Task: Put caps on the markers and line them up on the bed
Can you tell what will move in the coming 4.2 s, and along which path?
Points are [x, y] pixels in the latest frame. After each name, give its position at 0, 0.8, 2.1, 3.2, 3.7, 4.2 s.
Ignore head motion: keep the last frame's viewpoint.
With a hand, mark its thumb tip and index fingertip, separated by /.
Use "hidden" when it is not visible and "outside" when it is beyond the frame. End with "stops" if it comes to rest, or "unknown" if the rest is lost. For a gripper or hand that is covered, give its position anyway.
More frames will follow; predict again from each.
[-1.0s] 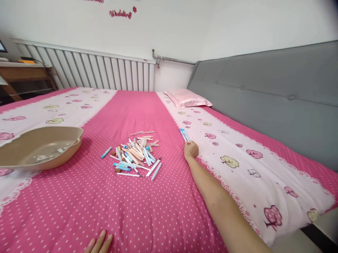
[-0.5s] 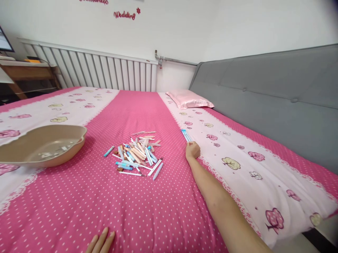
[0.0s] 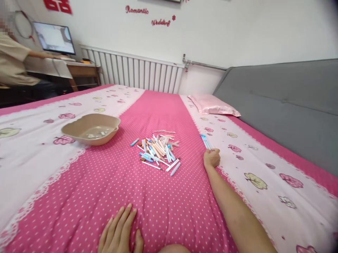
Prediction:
right hand: [209, 149]/[212, 150] [202, 166]/[207, 164] [202, 176]/[208, 171] stops

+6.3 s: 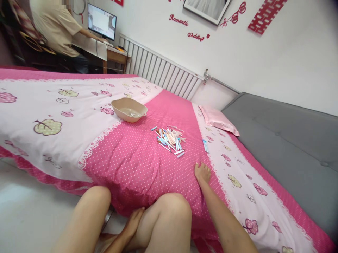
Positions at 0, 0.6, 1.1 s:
left hand: [146, 208]/[148, 210] [150, 208]/[153, 213] [151, 206]/[155, 210]

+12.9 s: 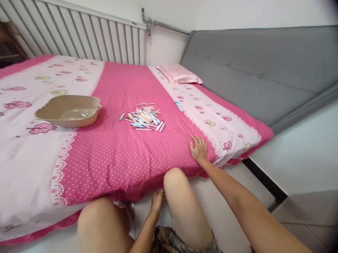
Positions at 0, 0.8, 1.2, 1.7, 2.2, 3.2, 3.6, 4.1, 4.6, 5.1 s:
light blue marker barrel: hidden hidden hidden [143, 126] [140, 119] [147, 113] [148, 113] [148, 113] [147, 111] [146, 111]
white marker refill: [143, 129] [143, 129] [143, 129] [143, 129] [143, 131] [156, 94] [154, 96] [151, 99] [148, 107] hidden
left hand: [175, 191]/[174, 190] [143, 122]/[144, 125] [139, 120]/[142, 122] [139, 127]/[144, 127] [140, 119]/[141, 119] [148, 113]/[149, 113] stops
right hand: [192, 143]/[192, 136] [185, 138]/[186, 136] [155, 107]/[154, 105] [151, 125]/[149, 125] [150, 130]/[147, 131] [153, 99]/[151, 102] [152, 102]/[149, 104] [149, 104]/[148, 108] [154, 104]/[151, 102] [163, 130]/[158, 124]

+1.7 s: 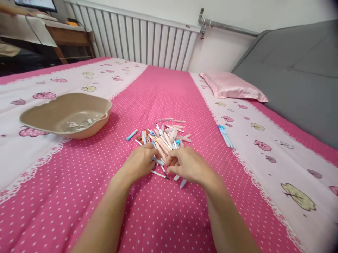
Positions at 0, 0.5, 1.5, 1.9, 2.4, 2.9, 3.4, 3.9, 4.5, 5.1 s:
light blue marker barrel: [158, 161] [155, 147] [170, 145] [170, 145] [170, 146] [170, 141] [169, 139] [166, 139] [162, 138] [162, 138]
white marker refill: [159, 174] [155, 171] [200, 118] [193, 120] [184, 124] [174, 135] hidden hidden hidden hidden
pale blue marker barrel: [184, 182] [184, 182] [184, 182] [184, 182] [184, 182] [184, 182] [184, 182] [182, 176] [178, 161] [181, 152]
white marker refill: [177, 177] [177, 177] [177, 177] [177, 177] [177, 177] [177, 177] [177, 177] [181, 174] [185, 162] [178, 150]
left hand: [151, 160]/[159, 161] [155, 149]/[157, 148] [172, 147]/[173, 145] [172, 148]/[173, 146] [172, 147]/[174, 145] [170, 147]/[172, 143] [169, 145]/[170, 143] [166, 144]/[166, 140] stops
right hand: [171, 169]/[167, 168] [166, 175]/[161, 172] [190, 127]/[183, 129] [185, 130]/[178, 132] [178, 134]/[173, 139] [189, 134]/[183, 126] [190, 179]/[184, 161] [188, 178]/[187, 168] [189, 163]/[189, 163] [187, 151]/[186, 154]

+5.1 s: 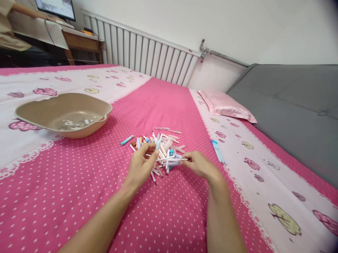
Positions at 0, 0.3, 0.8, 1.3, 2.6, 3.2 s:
light blue marker barrel: [158, 146] [158, 146] [158, 146] [158, 146] [164, 149] [168, 153]
blue marker cap: hidden hidden hidden [173, 165] [171, 146] [187, 134]
white marker refill: [172, 160] [172, 169] stops
left hand: [159, 151]/[159, 149] [159, 151]/[159, 149] [159, 151]/[159, 150] [160, 151]/[160, 150] [164, 154]/[165, 150] [167, 158]/[169, 157]
right hand: [181, 162]/[180, 165] [182, 167]/[181, 159] [176, 167]/[173, 163] [175, 169]/[171, 163] [169, 155]/[167, 151] [180, 139]/[181, 136]

